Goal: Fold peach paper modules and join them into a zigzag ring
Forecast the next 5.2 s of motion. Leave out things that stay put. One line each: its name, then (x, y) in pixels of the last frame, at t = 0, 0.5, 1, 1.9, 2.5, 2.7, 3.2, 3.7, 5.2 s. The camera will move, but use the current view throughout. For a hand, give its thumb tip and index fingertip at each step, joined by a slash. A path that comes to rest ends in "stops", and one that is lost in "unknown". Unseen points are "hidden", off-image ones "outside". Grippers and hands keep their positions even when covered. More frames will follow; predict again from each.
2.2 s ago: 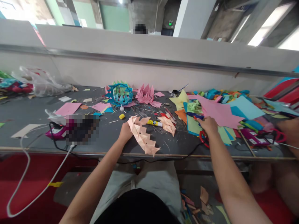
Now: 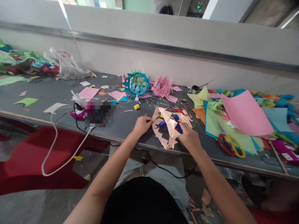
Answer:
peach paper zigzag ring: (166, 128) (166, 128) (165, 129) (158, 129) (160, 129) (161, 130) (161, 129) (164, 129) (168, 129)
blue hot glue gun: (171, 123) (176, 122) (186, 118) (214, 120) stops
folded peach paper module: hidden hidden hidden (179, 114) (178, 113) (179, 113) (168, 127) hidden (161, 122)
right hand: (176, 129)/(176, 121) (178, 128)/(179, 121) (184, 126)/(192, 119) (182, 112)/(182, 116) (182, 113)/(181, 114) (182, 112)/(180, 113) (167, 131)/(166, 133) (169, 131)/(167, 134) (166, 127)/(162, 125)

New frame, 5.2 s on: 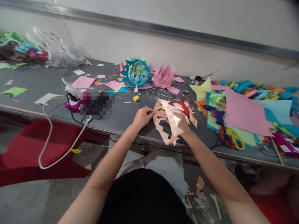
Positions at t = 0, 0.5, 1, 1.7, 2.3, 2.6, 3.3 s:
right hand: (166, 119)/(162, 118) (167, 119)/(163, 117) (167, 118)/(164, 117) (164, 120)/(161, 120) (161, 124)/(157, 123) stops

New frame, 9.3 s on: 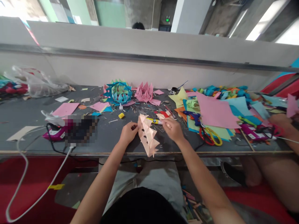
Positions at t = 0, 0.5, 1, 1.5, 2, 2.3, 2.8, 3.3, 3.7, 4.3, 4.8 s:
peach paper zigzag ring: (148, 135) (150, 134) (152, 134) (154, 135) (147, 132) (148, 135) (150, 141) (144, 166) (143, 169) (156, 140) (156, 140)
blue hot glue gun: (193, 116) (193, 115) (176, 116) (159, 128) (163, 125) (162, 125) (166, 123) (170, 121) (170, 121) (171, 121) (160, 130)
right hand: (164, 122)/(161, 121) (192, 119)/(196, 119) (175, 125)/(178, 120) (161, 135)/(163, 126) (162, 132)/(168, 124) (162, 132)/(168, 124) (164, 131)/(170, 123) (167, 128)/(173, 123) (167, 128)/(173, 122) (167, 129)/(172, 124) (161, 137)/(163, 127)

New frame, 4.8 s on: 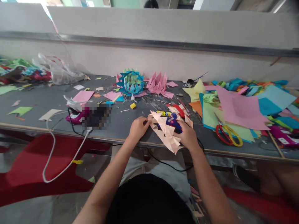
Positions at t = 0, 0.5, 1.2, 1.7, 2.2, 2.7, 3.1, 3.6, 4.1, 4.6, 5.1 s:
blue hot glue gun: (172, 123) (172, 124) (176, 121) (177, 121) (178, 120) (174, 124) (174, 123) (175, 123) (178, 121) (178, 121) (217, 103)
right hand: (171, 129)/(174, 120) (173, 129)/(175, 121) (176, 128)/(178, 120) (178, 127)/(180, 120) (176, 127)/(182, 119) (174, 129)/(177, 121) (175, 129)/(177, 121) (177, 128)/(179, 121) (178, 128)/(182, 119) (178, 127)/(183, 119) (213, 112)/(220, 108)

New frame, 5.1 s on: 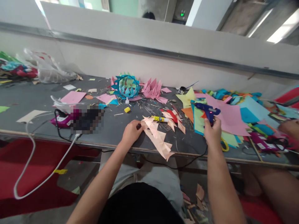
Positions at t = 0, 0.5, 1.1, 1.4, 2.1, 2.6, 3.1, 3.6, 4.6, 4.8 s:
peach paper zigzag ring: (156, 137) (144, 143) (150, 145) (152, 144) (156, 141) stops
blue hot glue gun: (207, 111) (206, 120) stops
folded peach paper module: (181, 127) (181, 127) (181, 127) (181, 127) (182, 127) (183, 128) (177, 129) (166, 134) (152, 133) (152, 133)
left hand: (143, 127)/(142, 125) (143, 122)/(142, 115) (144, 124)/(144, 124) (146, 126)/(145, 119) (144, 124)/(145, 125) stops
right hand: (204, 119)/(210, 116) (188, 122)/(189, 120) (159, 147)/(159, 154) unknown

